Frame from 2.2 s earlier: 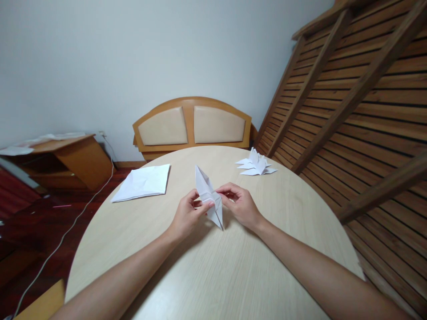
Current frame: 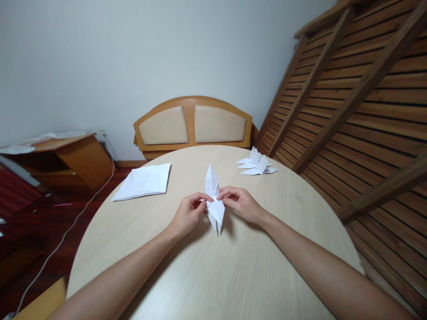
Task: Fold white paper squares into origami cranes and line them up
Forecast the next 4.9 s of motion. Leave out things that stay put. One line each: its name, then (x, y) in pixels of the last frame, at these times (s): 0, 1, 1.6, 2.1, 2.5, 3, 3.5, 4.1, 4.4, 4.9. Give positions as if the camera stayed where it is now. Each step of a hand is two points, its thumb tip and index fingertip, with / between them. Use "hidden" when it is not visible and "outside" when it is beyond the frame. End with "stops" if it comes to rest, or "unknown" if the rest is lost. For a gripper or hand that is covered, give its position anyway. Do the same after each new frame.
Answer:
white origami crane: (213, 201) (214, 196) (214, 200) (210, 185) (212, 188) (213, 193) (212, 197) (215, 196) (216, 193) (216, 190)
left hand: (212, 202)/(213, 202) (210, 201)/(214, 198) (211, 202)/(214, 199) (210, 193)/(204, 196) (213, 198)/(208, 203) (213, 198)/(209, 197) (215, 199)/(211, 198) (216, 202)/(214, 203) (214, 201)/(213, 200) (210, 199)/(212, 193)
right hand: (220, 200)/(217, 202) (218, 198)/(215, 197) (216, 202)/(214, 200) (216, 199)/(228, 174) (218, 195)/(220, 187) (221, 199)/(215, 199) (223, 199)/(215, 198) (220, 204)/(223, 174) (218, 205)/(216, 196) (217, 202)/(215, 195)

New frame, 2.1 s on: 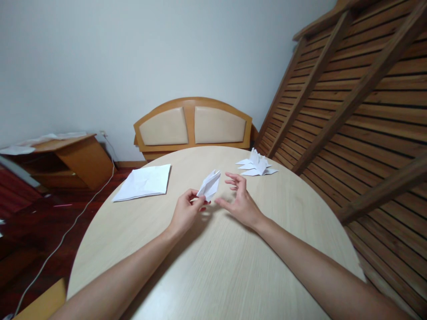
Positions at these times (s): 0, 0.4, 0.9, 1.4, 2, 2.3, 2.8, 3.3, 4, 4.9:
white origami crane: (209, 187) (212, 189) (212, 195) (212, 198) (214, 197) (216, 195) (216, 191) (213, 196) (219, 206) (219, 218)
left hand: (210, 195)/(204, 198) (213, 199)/(208, 204) (212, 199)/(208, 199) (215, 200)/(210, 199) (216, 203)/(214, 204) (214, 202)/(212, 201) (210, 201)/(212, 194) (210, 199)/(211, 198) (217, 207)/(216, 207) (213, 211)/(215, 211)
right hand: (215, 200)/(228, 176) (217, 196)/(220, 189) (221, 201)/(214, 200) (222, 200)/(215, 200) (219, 205)/(223, 176) (218, 206)/(216, 198) (216, 203)/(215, 197) (216, 201)/(214, 198) (223, 196)/(218, 179) (221, 200)/(218, 198)

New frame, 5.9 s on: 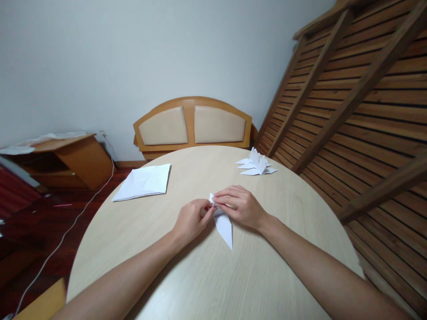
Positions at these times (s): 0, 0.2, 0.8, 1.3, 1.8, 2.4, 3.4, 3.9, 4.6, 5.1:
white origami crane: (222, 220) (222, 220) (233, 205) (265, 181) (262, 176) stops
white paper square: (144, 181) (144, 181) (144, 181) (144, 181) (139, 182) (142, 183) (141, 181) (141, 181) (145, 181) (204, 207)
left hand: (214, 208)/(213, 211) (215, 209)/(214, 211) (196, 196)/(193, 191) (170, 191)/(163, 184) (162, 189)/(159, 189) (163, 182)/(160, 185) (163, 194)/(163, 194) (161, 192)/(163, 194) (161, 177)/(155, 183) (229, 235)/(231, 231)
right hand: (217, 205)/(213, 204) (218, 203)/(216, 203) (235, 186)/(234, 180) (270, 170)/(274, 163) (268, 169)/(276, 160) (262, 169)/(272, 157) (229, 199)/(226, 194) (228, 199)/(226, 194) (229, 199)/(227, 194) (226, 195)/(225, 198)

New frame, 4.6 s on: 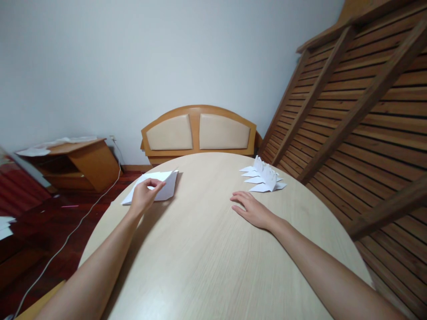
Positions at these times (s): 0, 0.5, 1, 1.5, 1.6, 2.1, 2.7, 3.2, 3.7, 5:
white paper square: (155, 186) (209, 216) (224, 226) (222, 215) (221, 216) (213, 211) (213, 211) (214, 208) (216, 203) (219, 209)
left hand: (168, 183)/(161, 188) (232, 243)/(234, 239) (214, 224)/(214, 205) (209, 220)/(214, 207) (208, 219)/(213, 207) (206, 245)/(212, 215) (205, 249)/(211, 216) (205, 235)/(209, 229) (201, 210)/(200, 215) (213, 228)/(216, 218)
right hand: (233, 207)/(230, 201) (229, 203)/(229, 206) (215, 220)/(212, 202) (219, 214)/(219, 199) (225, 213)/(223, 199) (224, 241)/(217, 211) (226, 244)/(217, 210) (233, 233)/(221, 215) (237, 204)/(237, 209) (223, 223)/(216, 212)

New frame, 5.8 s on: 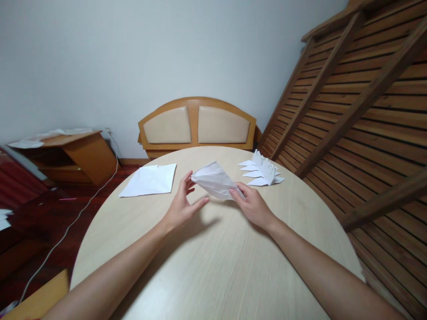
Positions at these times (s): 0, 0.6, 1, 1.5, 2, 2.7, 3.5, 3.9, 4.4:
white paper square: (217, 183) (217, 195) (220, 210) (222, 210) (214, 211) (219, 205) (224, 211) (222, 202) (214, 207)
left hand: (208, 199)/(194, 171) (211, 196)/(204, 192) (204, 195)/(207, 199) (207, 198)/(211, 198) (207, 199)/(205, 195) (205, 200)/(207, 185) (205, 199)/(210, 195) (208, 199)/(210, 201) (209, 203)/(207, 200)
right hand: (230, 191)/(225, 190) (226, 193)/(224, 194) (230, 192)/(222, 192) (227, 194)/(224, 190) (228, 204)/(220, 198) (227, 194)/(226, 192) (223, 199)/(221, 189) (236, 195)/(234, 186) (223, 222)/(213, 201)

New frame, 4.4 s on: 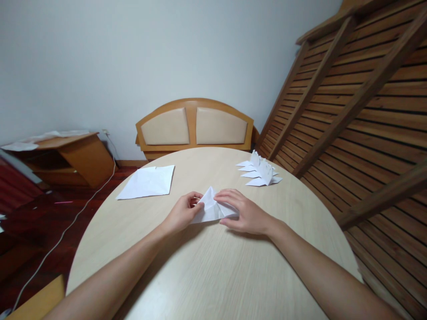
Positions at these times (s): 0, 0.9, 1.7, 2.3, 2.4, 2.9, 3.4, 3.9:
white paper square: (213, 208) (213, 201) (216, 203) (222, 211) (221, 213) (219, 215) (218, 212) (216, 210)
left hand: (207, 204)/(205, 201) (210, 204)/(206, 182) (211, 205)/(206, 190) (210, 218)/(221, 202) (216, 224)/(222, 205) (215, 224)/(221, 212) (211, 226)/(218, 209) (209, 222)/(215, 211)
right hand: (221, 222)/(212, 202) (221, 206)/(212, 192) (227, 201)/(218, 191) (229, 202)/(221, 194) (232, 200)/(222, 193) (222, 212)/(217, 205) (215, 231)/(213, 201) (221, 227)/(215, 216)

